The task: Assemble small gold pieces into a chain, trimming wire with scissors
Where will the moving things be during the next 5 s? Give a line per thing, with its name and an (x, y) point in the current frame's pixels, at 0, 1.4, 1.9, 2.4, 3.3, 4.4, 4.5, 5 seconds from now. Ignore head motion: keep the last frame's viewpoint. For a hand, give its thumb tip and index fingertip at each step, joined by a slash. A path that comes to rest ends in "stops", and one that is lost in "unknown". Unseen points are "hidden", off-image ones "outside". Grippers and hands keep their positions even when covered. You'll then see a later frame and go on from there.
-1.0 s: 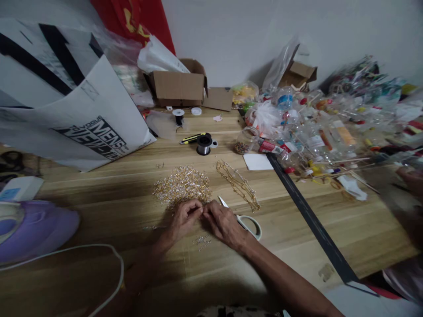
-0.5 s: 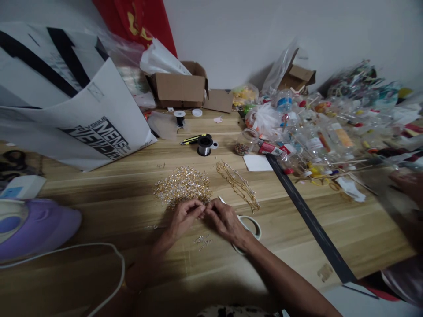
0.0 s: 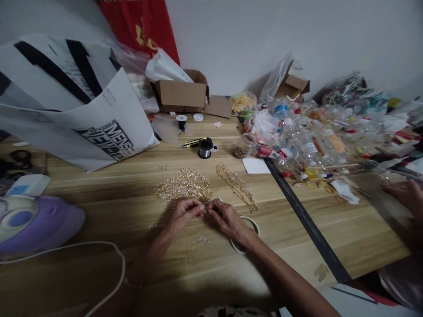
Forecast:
white-handled scissors: (242, 223) (232, 232) (225, 235) (221, 230) (219, 229) (242, 236) (242, 235) (245, 247)
left hand: (205, 208)/(203, 213) (203, 202)/(201, 204) (204, 201)/(201, 203) (204, 201)/(201, 203) (204, 200)/(200, 203) (206, 203)/(201, 207) (206, 204)/(202, 208) (212, 219)/(209, 220)
right hand: (211, 211)/(209, 214) (243, 243)/(224, 230) (237, 242)/(214, 235) (226, 229)/(211, 230) (221, 228)/(216, 235) (252, 249)/(242, 232) (252, 247)/(244, 235) (215, 220)/(202, 214)

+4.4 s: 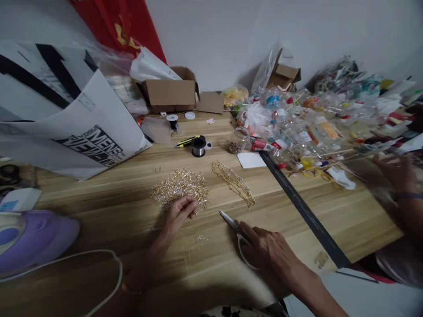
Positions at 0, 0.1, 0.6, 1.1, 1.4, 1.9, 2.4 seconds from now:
white-handled scissors: (240, 232) (240, 231) (244, 242) stops
thin wire strand with gold beads: (197, 209) (197, 209) (198, 212) (204, 212) (208, 214) (205, 205) (205, 198)
left hand: (200, 202)/(197, 207) (200, 203)/(197, 208) (208, 219)/(205, 219) (208, 220)/(204, 224) (209, 220)/(204, 224) (204, 206)/(199, 210) (205, 195)/(201, 194)
right hand: (250, 244)/(240, 228) (250, 242)/(242, 231) (210, 219)/(196, 215) (214, 219)/(206, 220) (216, 214)/(215, 221) (223, 209)/(222, 213) (227, 207)/(229, 212)

